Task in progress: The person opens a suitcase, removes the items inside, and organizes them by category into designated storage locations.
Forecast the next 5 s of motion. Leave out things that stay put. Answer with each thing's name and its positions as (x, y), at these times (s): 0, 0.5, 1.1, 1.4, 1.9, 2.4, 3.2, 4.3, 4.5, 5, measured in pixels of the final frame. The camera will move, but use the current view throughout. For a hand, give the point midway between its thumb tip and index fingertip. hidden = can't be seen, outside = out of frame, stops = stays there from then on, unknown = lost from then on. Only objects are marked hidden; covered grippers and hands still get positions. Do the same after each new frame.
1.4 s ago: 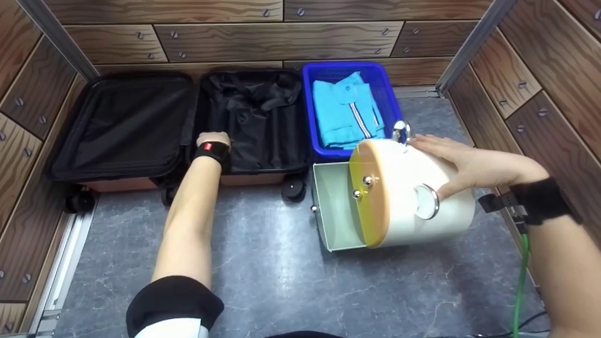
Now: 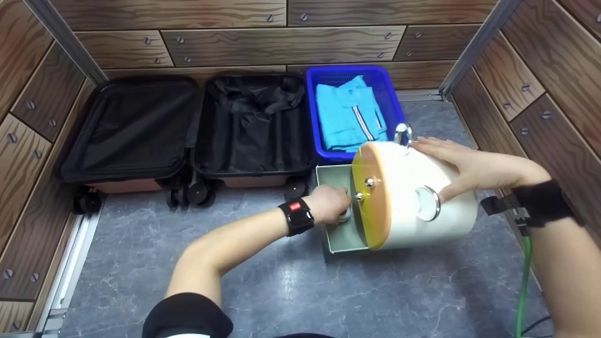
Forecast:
green organizer drawer: (339, 209) (339, 209) (339, 209) (338, 209) (346, 208) (355, 208) stops
left hand: (346, 216) (348, 216) (316, 206) (324, 216) (339, 213) (358, 213) (353, 200) (261, 172) (261, 177) (262, 177)

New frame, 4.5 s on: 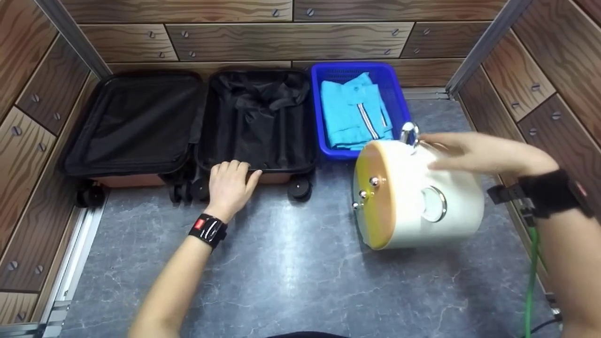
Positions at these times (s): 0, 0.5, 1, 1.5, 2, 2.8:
white cosmetic organizer with colored drawers: (418, 194) (418, 195) (438, 200) (462, 196) (466, 189) (480, 161)
green organizer drawer: (360, 208) (361, 209) (380, 214) (411, 214) (427, 213) (453, 197)
right hand: (429, 155) (410, 141) (428, 147) (463, 146) (478, 138) (479, 126)

